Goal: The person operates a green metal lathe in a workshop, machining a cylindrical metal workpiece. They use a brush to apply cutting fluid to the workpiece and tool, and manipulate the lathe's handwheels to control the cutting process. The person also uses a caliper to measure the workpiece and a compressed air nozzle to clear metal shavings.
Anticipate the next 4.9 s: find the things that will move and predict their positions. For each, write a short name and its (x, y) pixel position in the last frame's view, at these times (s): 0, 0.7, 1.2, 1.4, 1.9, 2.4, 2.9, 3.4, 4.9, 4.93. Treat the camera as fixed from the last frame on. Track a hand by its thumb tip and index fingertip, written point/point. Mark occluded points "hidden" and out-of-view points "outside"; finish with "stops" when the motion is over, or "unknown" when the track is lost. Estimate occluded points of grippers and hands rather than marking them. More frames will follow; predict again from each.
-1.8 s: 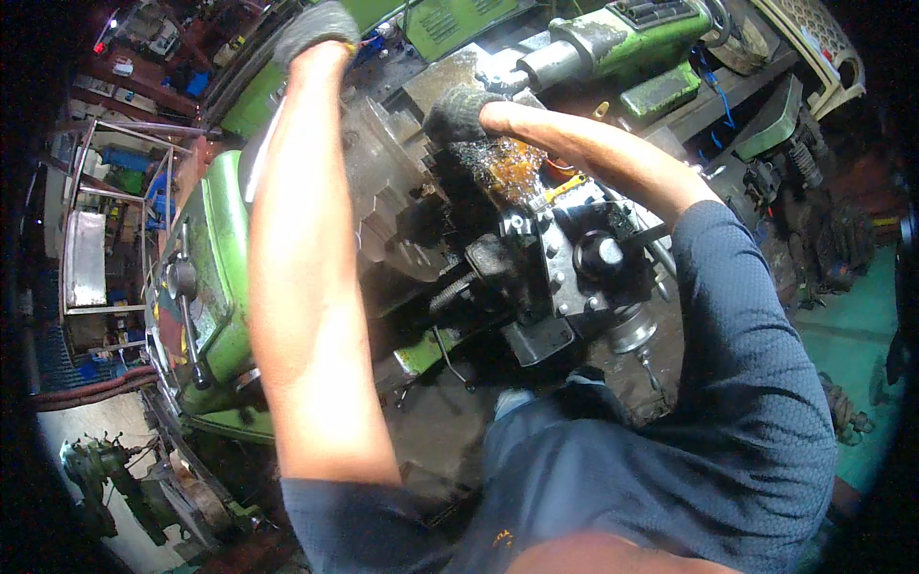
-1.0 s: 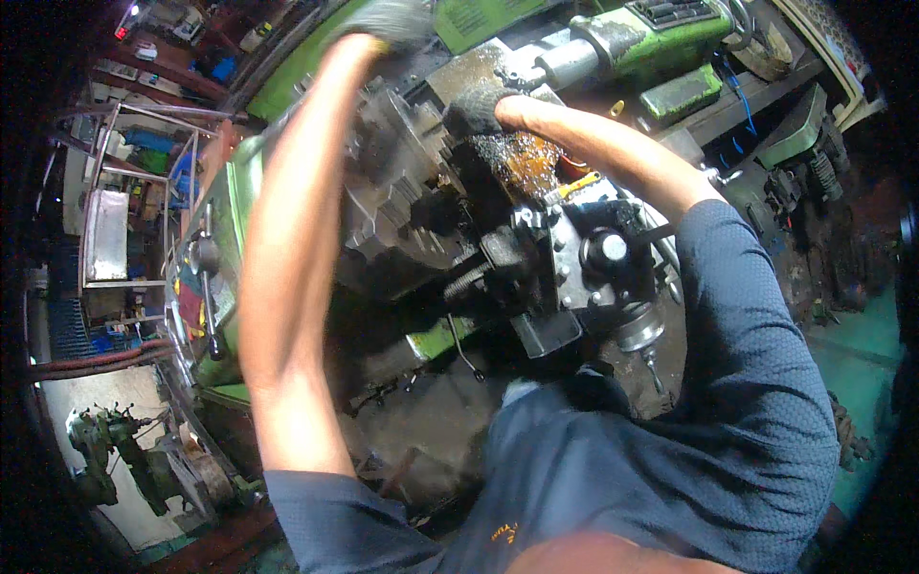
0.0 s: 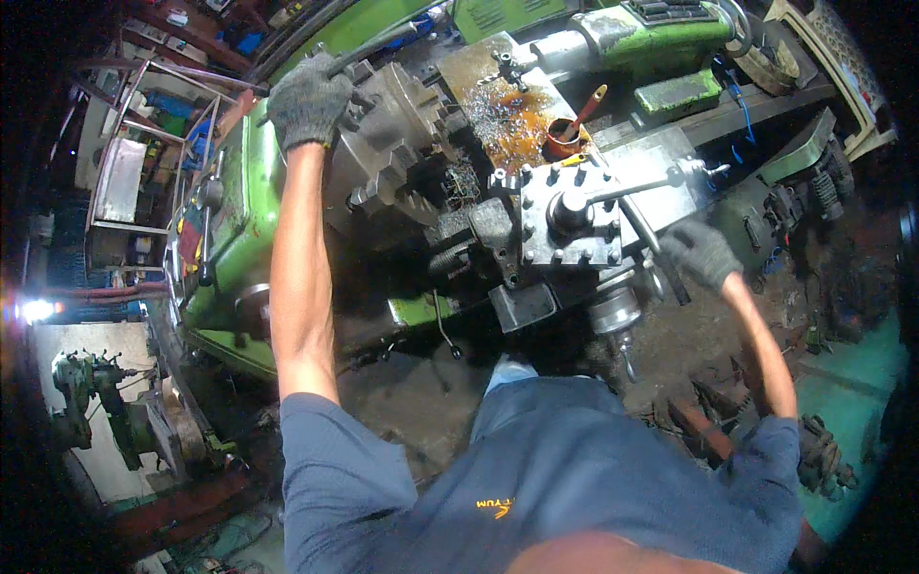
steel T-handle chuck key: (340, 63) (353, 84) (347, 83) (344, 84) (354, 62) (356, 57) (379, 47) (367, 71) (377, 171) (385, 202)
steel extension pipe: (640, 228) (590, 87) (548, 56) (525, 31) (556, 37) (542, 97) (520, 84) (489, 176) (669, 262) (666, 256)
left hand: (343, 69)/(337, 64) (359, 86)/(358, 79) (362, 81)/(360, 73) (357, 84)/(352, 78) (372, 60)/(371, 56) (381, 67)/(382, 59) (573, 69)/(575, 74) (538, 177)/(538, 180) (382, 183)/(371, 177) (392, 214)/(381, 208)
right hand: (667, 242)/(674, 238) (652, 120)/(657, 106) (614, 75)/(620, 57) (587, 37)/(588, 14) (600, 47)/(611, 37) (583, 131)/(626, 135) (586, 128)/(610, 108) (522, 239)/(568, 246) (676, 323)/(668, 342) (674, 312)/(666, 335)

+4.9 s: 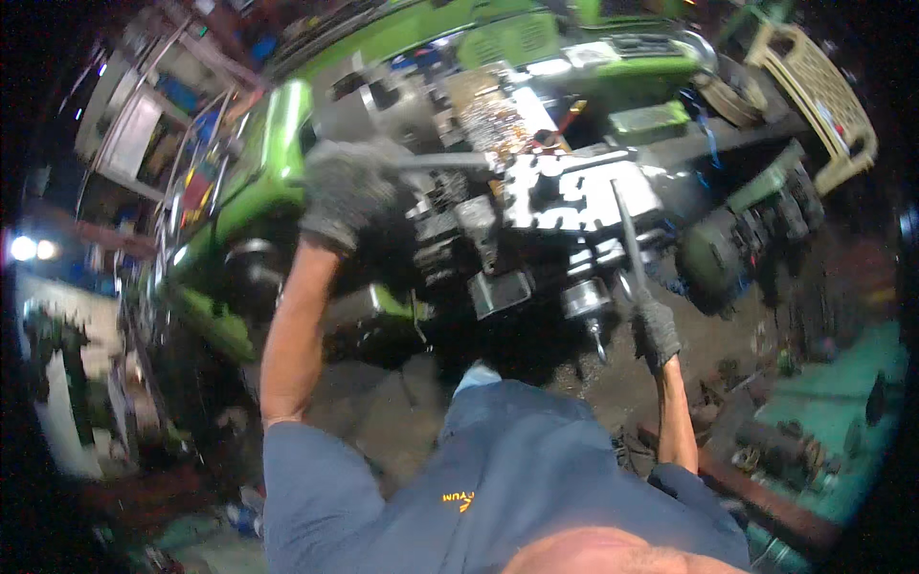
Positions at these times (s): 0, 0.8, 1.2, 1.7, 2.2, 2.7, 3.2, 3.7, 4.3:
steel extension pipe: (630, 247) (621, 223) hidden hidden hidden hidden (594, 203) stops
steel gear lever with black knob: (215, 187) (215, 187) (215, 187) (220, 179) (225, 165) (228, 165) (228, 165) (228, 165) hidden
thin bent control lever: (415, 328) (415, 328) (415, 328) (415, 328) (415, 328) (424, 328) (407, 316) (405, 307) hidden
left hand: (398, 172)/(388, 168) (325, 299)/(320, 294) (309, 313)/(303, 311) (222, 189)/(229, 181) (270, 167)/(262, 164) (444, 359)/(443, 352) (430, 335)/(427, 333) (421, 319)/(416, 309) (581, 156)/(568, 162)
right hand: (640, 295)/(634, 320) (620, 246)/(620, 252) (630, 250)/(627, 252) (658, 226)/(656, 232) (640, 130)/(643, 148) (650, 133)/(650, 153) (633, 135)/(632, 147) (620, 132)/(615, 132) (609, 133)/(600, 119)

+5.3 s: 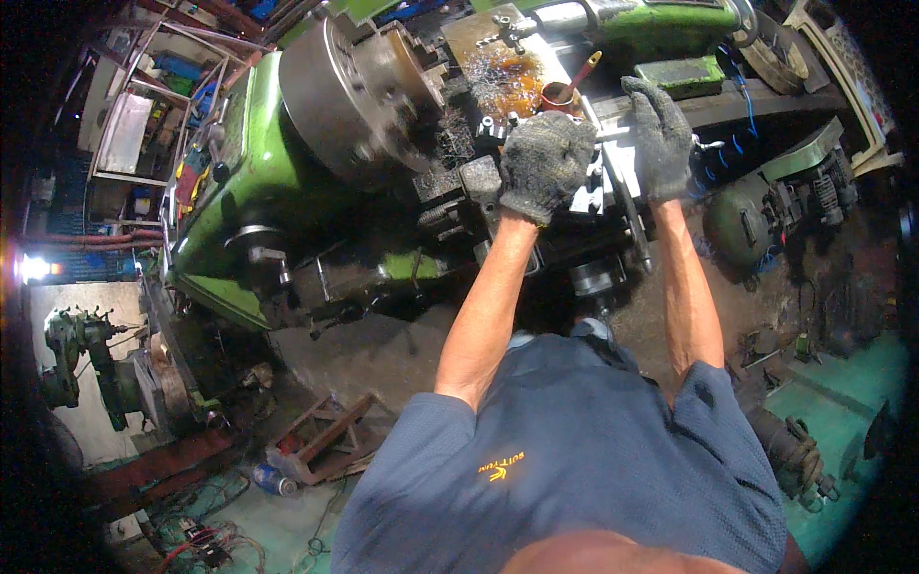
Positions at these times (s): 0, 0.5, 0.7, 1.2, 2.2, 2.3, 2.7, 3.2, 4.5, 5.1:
red-handled brush: (582, 75) (582, 75) (582, 75) (568, 73) (585, 64) (578, 58) (515, 27) (515, 30) (463, 48) (463, 48)
left hand: (588, 135)/(580, 137) (591, 135)/(578, 142) (581, 136)/(574, 136) (553, 154)/(547, 146) (550, 154)/(545, 140) (552, 152)/(545, 141) (557, 149)/(548, 143) (569, 137)/(555, 149) (567, 138)/(556, 147) (558, 136)/(547, 151)
right hand: (638, 99)/(628, 83) (667, 98)/(647, 91) (659, 81)/(659, 74) (559, 69)/(556, 71) (580, 58)/(570, 59) (578, 48)/(568, 50) (532, 14)/(527, 18) (530, 27)/(529, 18) (491, 37)/(486, 32) (480, 40)/(476, 37)

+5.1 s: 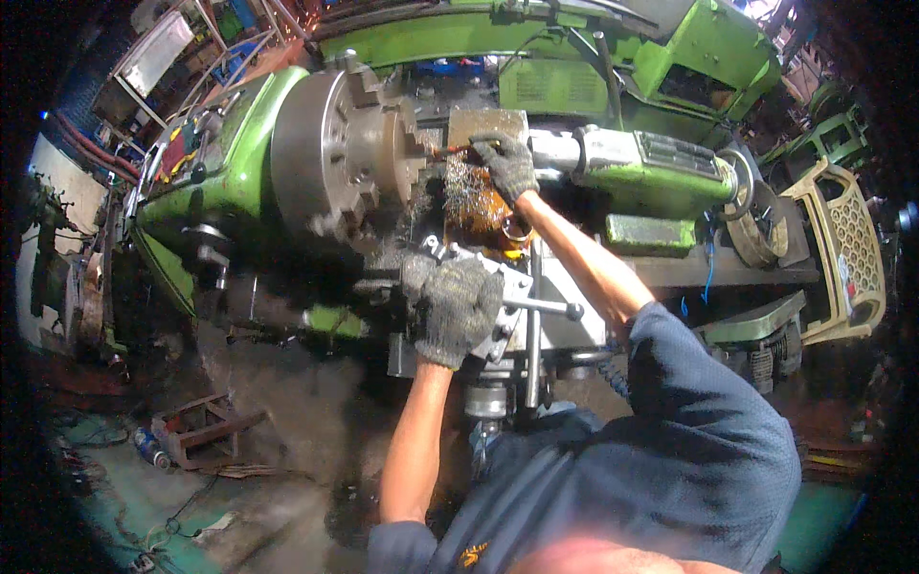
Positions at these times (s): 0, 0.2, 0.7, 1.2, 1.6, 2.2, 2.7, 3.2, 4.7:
red-handled brush: (457, 149) (470, 155) (545, 206) stops
green lathe tailstock: (653, 169) (653, 169) (653, 169) (653, 169) (615, 189) (638, 197) (649, 187) (636, 180) (633, 176)
left hand: (498, 280)/(483, 290) (496, 281)/(483, 288) (490, 281)/(484, 279) (475, 297)/(467, 282) (465, 307)/(452, 296) (474, 310)/(460, 309) (487, 329)/(474, 321) (490, 332)/(478, 322) (496, 291)/(495, 274)
right hand: (477, 145)/(477, 139) (492, 146)/(491, 139) (553, 189)/(555, 187) (579, 212)/(575, 195) (699, 235)/(697, 237) (687, 234)/(689, 238) (695, 240)/(697, 245) (696, 244)/(697, 250) (670, 284)/(670, 275)

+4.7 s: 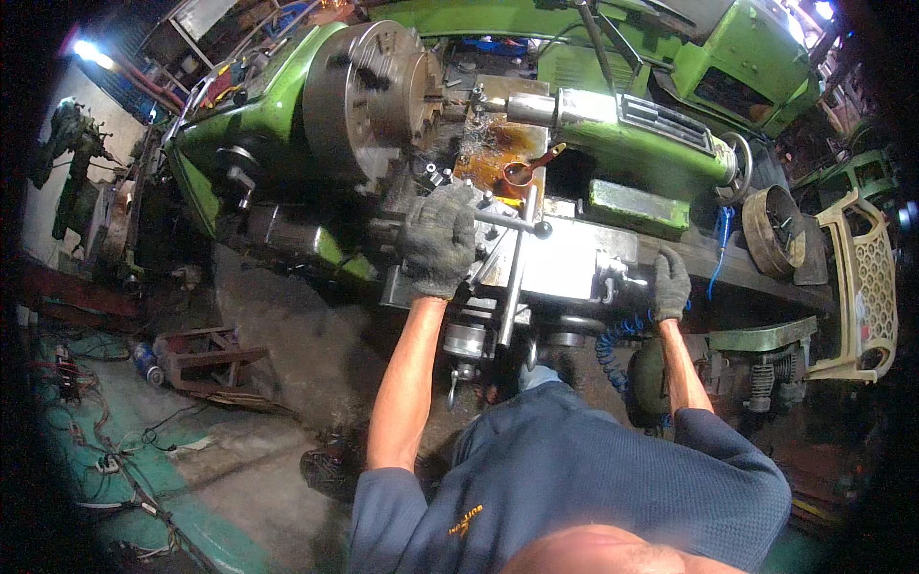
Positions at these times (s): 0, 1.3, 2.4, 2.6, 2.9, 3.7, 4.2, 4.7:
left hand: (469, 209)/(471, 195) (296, 121)/(294, 108) (268, 85)/(265, 85) (267, 86)/(263, 86) (267, 84)/(263, 83) (272, 80)/(268, 80) (270, 81)/(267, 82) (263, 81)/(262, 83)
right hand: (661, 258)/(663, 250) (569, 247)/(576, 238) (570, 247)/(577, 242) (570, 247)/(578, 241) (572, 248)/(580, 241) (572, 247)/(580, 242) (576, 252)/(581, 244) (567, 246)/(578, 239)

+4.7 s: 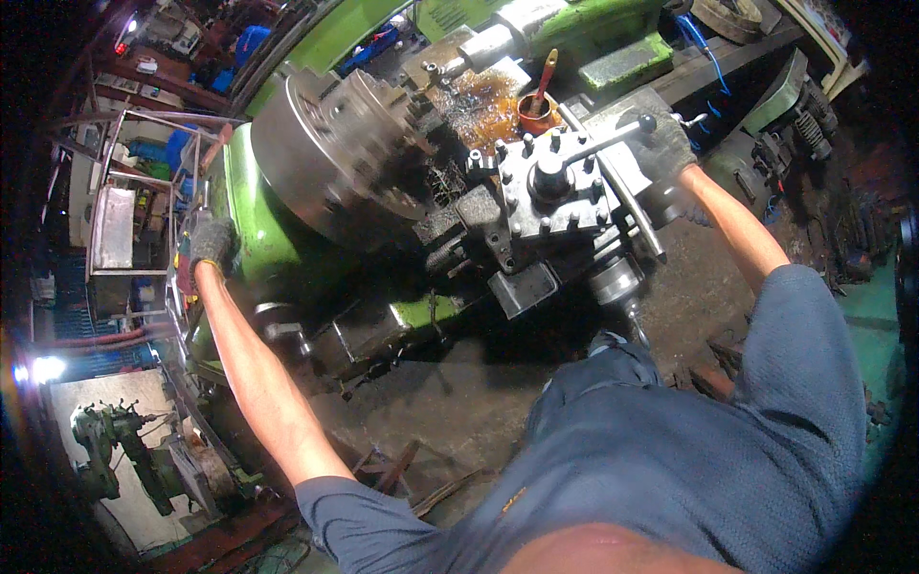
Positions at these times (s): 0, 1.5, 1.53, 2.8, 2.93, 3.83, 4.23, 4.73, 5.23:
left hand: (231, 220)/(231, 223) (234, 217)/(230, 216) (236, 215)/(232, 214) (236, 217)/(234, 217) (236, 215)/(234, 215) (442, 306)/(423, 303) (455, 312)/(456, 317) (442, 303)/(438, 306) (439, 308)/(440, 306)

